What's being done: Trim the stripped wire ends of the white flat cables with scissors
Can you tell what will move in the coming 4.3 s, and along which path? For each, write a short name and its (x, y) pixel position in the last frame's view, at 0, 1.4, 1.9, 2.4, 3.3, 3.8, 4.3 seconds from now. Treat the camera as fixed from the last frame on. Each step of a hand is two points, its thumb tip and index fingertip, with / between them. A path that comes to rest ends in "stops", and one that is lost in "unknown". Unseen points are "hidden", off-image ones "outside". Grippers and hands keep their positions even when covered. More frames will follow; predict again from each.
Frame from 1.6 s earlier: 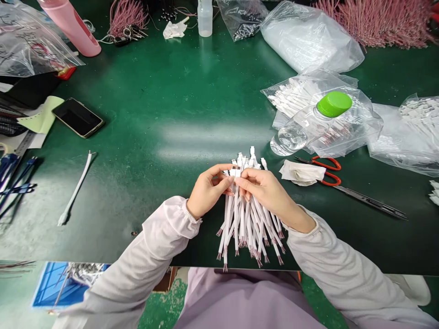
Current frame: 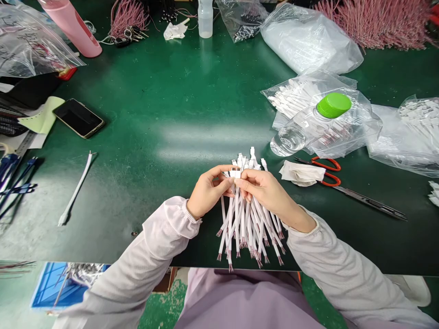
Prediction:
bundle of white flat cables: (255, 218) (255, 218) (255, 218) (256, 215) (255, 211) (319, 211) (418, 210)
left hand: (236, 179)/(237, 169) (238, 180)/(240, 167) (214, 178)/(218, 161) (242, 202)/(274, 211) (244, 196)/(246, 198) unknown

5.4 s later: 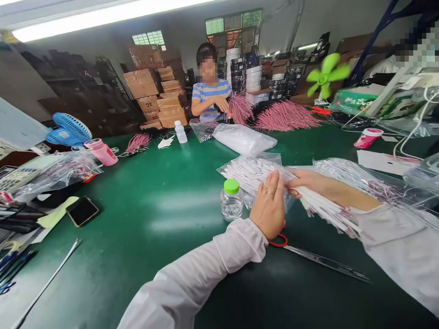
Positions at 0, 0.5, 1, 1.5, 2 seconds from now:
left hand: (277, 207)/(284, 176) (273, 293)/(284, 273) outside outside/(33, 324) outside

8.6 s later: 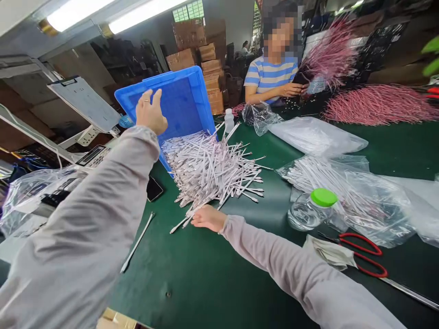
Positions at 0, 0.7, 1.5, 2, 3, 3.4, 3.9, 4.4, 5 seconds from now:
blue plastic crate: (171, 114) (191, 147) stops
handful of white flat cables: hidden hidden (219, 221) (226, 227) (271, 273) (273, 287) (275, 293) (266, 283) (251, 263)
left hand: (164, 122)/(160, 98) (220, 236)/(223, 231) (226, 228)/(222, 227) (239, 233)/(233, 231) (288, 275)/(287, 280) (293, 299)/(294, 302) (295, 313)/(300, 315) (271, 278)/(283, 286) (265, 275)/(269, 280)

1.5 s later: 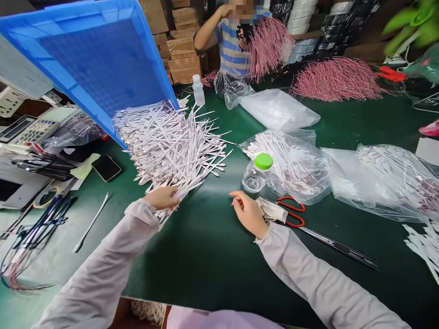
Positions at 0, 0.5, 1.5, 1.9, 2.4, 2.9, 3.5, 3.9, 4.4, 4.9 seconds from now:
handful of white flat cables: (175, 197) (175, 202) (213, 236) (211, 247) (210, 251) (203, 245) (192, 231) (181, 238) (164, 232) (198, 235)
crumpled white tissue: (272, 211) (272, 211) (272, 211) (272, 211) (272, 211) (272, 211) (272, 211) (272, 211) (324, 206) (336, 214)
left hand: (181, 203)/(179, 202) (183, 206)/(185, 205) (223, 236)/(226, 240) (224, 253)/(229, 255) (221, 264)/(231, 264) (209, 240)/(222, 245) (201, 239)/(206, 242) (191, 231)/(195, 231) (180, 222)/(187, 218) (205, 204)/(206, 202)
right hand: (236, 201)/(230, 196) (208, 168)/(219, 163) (215, 250)/(221, 271) (227, 210)/(231, 217) (227, 205)/(229, 211) (223, 255)/(208, 251) (208, 270)/(212, 223) (227, 238)/(228, 212) (320, 213)/(321, 207) (293, 214)/(285, 209)

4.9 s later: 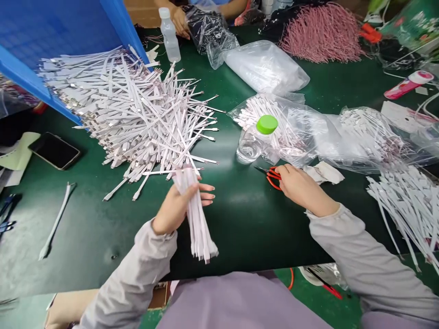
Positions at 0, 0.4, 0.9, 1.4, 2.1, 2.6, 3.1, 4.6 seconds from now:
handful of white flat cables: (197, 215) (208, 217) (208, 220) (208, 219) (209, 222) stops
red-handled scissors: (273, 176) (247, 194) (236, 193) (237, 194) (237, 194) (241, 192) (236, 196) (243, 195)
left hand: (202, 182)/(201, 179) (221, 194)/(219, 197) (218, 193)/(218, 205) (219, 193)/(219, 205) (223, 196)/(220, 198) (222, 196)/(221, 198) (222, 195)/(224, 198) (228, 203)/(225, 206)
right hand: (284, 179)/(276, 176) (239, 193)/(242, 196) (241, 190)/(236, 190) (241, 189)/(238, 190) (244, 191)/(234, 184) (246, 188)/(242, 188) (228, 196)/(221, 192) (229, 197)/(228, 195)

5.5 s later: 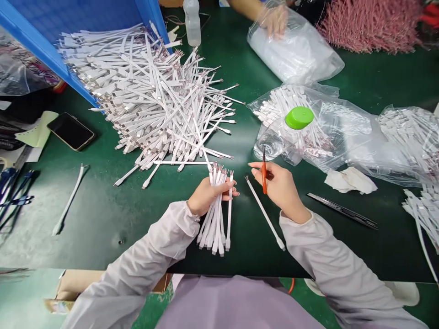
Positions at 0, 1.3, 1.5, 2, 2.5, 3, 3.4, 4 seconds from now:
handful of white flat cables: (215, 210) (225, 221) (228, 219) (229, 217) (224, 217) (228, 216) stops
red-handled scissors: (264, 174) (256, 179) (259, 180) (258, 184) (261, 179) (259, 181) (253, 187) (251, 186)
single white flat cable: (230, 210) (244, 216) stops
single white flat cable: hidden (231, 213) (232, 213) (234, 212) (243, 212) stops
left hand: (239, 183)/(234, 185) (241, 192)/(234, 193) (241, 190)/(233, 190) (238, 187)/(231, 191) (237, 186)/(230, 192) (239, 190)/(235, 189) stops
right hand: (252, 172)/(250, 170) (239, 179)/(240, 183) (242, 179)/(240, 184) (245, 181)/(244, 182) (254, 178)/(253, 179) (248, 179)/(246, 179) (248, 185)/(237, 181) (246, 185)/(236, 181)

